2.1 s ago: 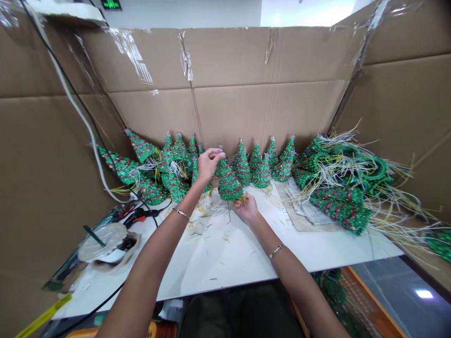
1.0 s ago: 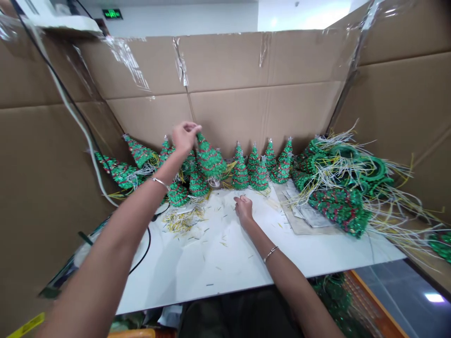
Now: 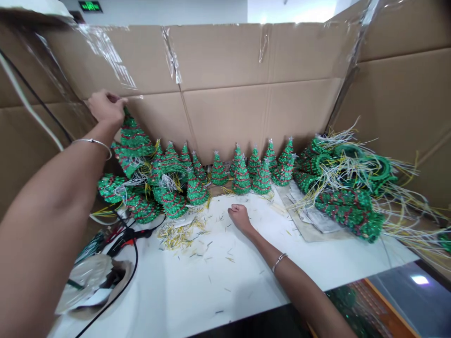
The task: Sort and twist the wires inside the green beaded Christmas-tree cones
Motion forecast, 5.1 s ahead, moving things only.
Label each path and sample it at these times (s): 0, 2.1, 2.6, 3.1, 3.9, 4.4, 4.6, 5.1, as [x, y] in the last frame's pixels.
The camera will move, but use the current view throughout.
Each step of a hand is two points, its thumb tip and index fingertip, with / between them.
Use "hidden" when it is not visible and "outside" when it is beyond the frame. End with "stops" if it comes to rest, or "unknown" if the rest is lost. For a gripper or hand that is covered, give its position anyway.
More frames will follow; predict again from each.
green beaded Christmas-tree cone: [133, 140] [126, 159] stops
left hand: [126, 99]/[118, 98] [300, 136]/[294, 128] [205, 241]/[186, 224] [201, 257]/[188, 240] [209, 256]/[203, 244] [216, 259]/[211, 250] [217, 261]/[215, 254] [215, 257]/[214, 253]

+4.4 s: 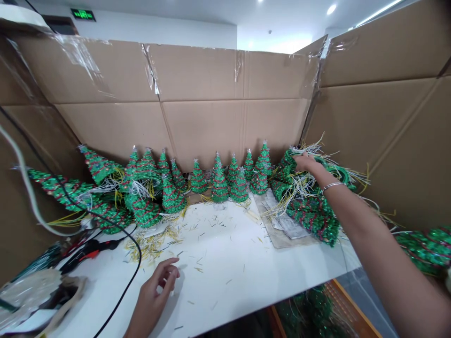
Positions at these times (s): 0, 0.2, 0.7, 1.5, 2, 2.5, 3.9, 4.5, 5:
green beaded Christmas-tree cone with loose wires: hidden hidden [284, 171] [214, 188] [189, 216] [187, 222] stops
green beaded Christmas-tree cone with loose wires: hidden hidden [290, 151] [223, 161] [203, 201] [209, 212] [229, 210] stops
left hand: [178, 272]/[177, 263] [180, 274]/[180, 267] [178, 270]/[180, 267] [166, 298]/[171, 293] [150, 312]/[156, 306] [162, 286]/[169, 280] [179, 229]/[177, 218] [220, 246]/[227, 231] [225, 290]/[228, 267]

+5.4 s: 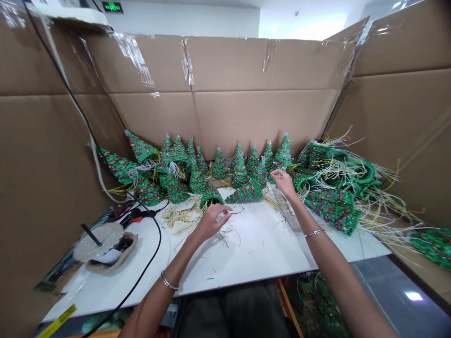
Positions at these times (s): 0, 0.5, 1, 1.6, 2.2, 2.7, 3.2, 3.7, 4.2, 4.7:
small white stick in clear wrapper: hidden [269, 191] [270, 191] [252, 200] [212, 205] [213, 208] [218, 209] [223, 208] [229, 202] [226, 198]
left hand: [230, 215]/[232, 212] [221, 214]/[221, 201] [221, 216]/[222, 204] [221, 215]/[222, 205] [207, 204]/[209, 205] [211, 206]/[212, 209] [217, 208]/[217, 210] [220, 208]/[219, 212] [223, 215]/[223, 218] [223, 213]/[224, 216]
right hand: [272, 175]/[270, 175] [272, 202]/[270, 204] [269, 204]/[269, 204] [252, 203]/[256, 205] [214, 206]/[217, 205] [214, 206]/[214, 209] [221, 207]/[220, 210] [222, 205]/[223, 208] [229, 191]/[230, 195] [232, 189]/[229, 192]

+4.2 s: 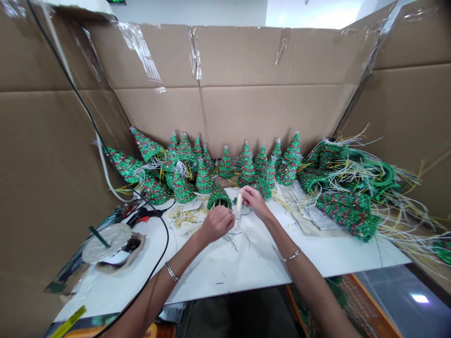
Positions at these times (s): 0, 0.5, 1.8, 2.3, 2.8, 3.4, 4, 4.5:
small white stick in clear wrapper: [239, 204] [237, 200] hidden hidden [234, 251] [176, 200] [165, 204] hidden
right hand: [238, 193]/[239, 196] [243, 191]/[240, 193] [276, 274]/[260, 278] unknown

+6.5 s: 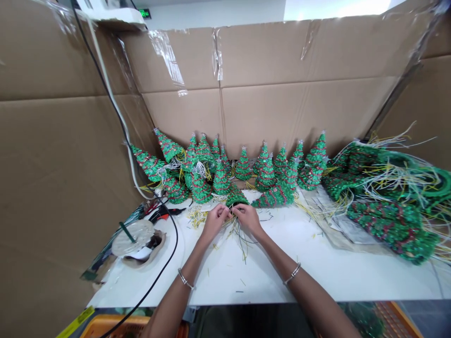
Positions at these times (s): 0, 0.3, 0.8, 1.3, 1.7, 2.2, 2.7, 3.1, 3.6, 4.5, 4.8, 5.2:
left hand: [230, 208]/[229, 213] [231, 208]/[230, 212] [229, 211]/[229, 216] [228, 212]/[229, 216] [233, 216]/[233, 218] [226, 217]/[226, 217] [228, 216]/[227, 219] [229, 214]/[230, 217] [232, 216]/[239, 213] [231, 214]/[235, 214] [229, 207]/[232, 207] [236, 212]/[238, 211]
right hand: [233, 208]/[231, 212] [234, 207]/[234, 212] [235, 208]/[234, 212] [230, 215]/[230, 220] [232, 214]/[228, 218] [233, 212]/[234, 217] [229, 217]/[227, 222] [231, 215]/[230, 217] [230, 224]/[229, 230] [230, 220]/[227, 232] [232, 220]/[228, 230] [238, 214]/[236, 222]

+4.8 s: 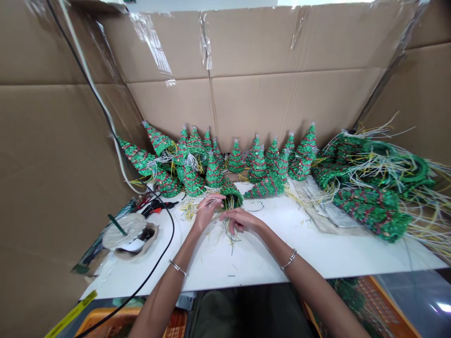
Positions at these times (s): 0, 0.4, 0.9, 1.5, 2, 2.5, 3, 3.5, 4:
left hand: [220, 198]/[223, 199] [227, 203]/[230, 202] [226, 202]/[228, 202] [226, 203]/[231, 200] [224, 199]/[228, 197] [224, 199]/[228, 197] [227, 205]/[232, 201] stops
right hand: [223, 211]/[220, 221] [230, 205]/[228, 213] [233, 201]/[232, 206] [228, 209]/[225, 210] [229, 205]/[229, 205] [228, 205]/[231, 205] [228, 206]/[228, 208] [234, 204]/[232, 208] [235, 209]/[237, 209]

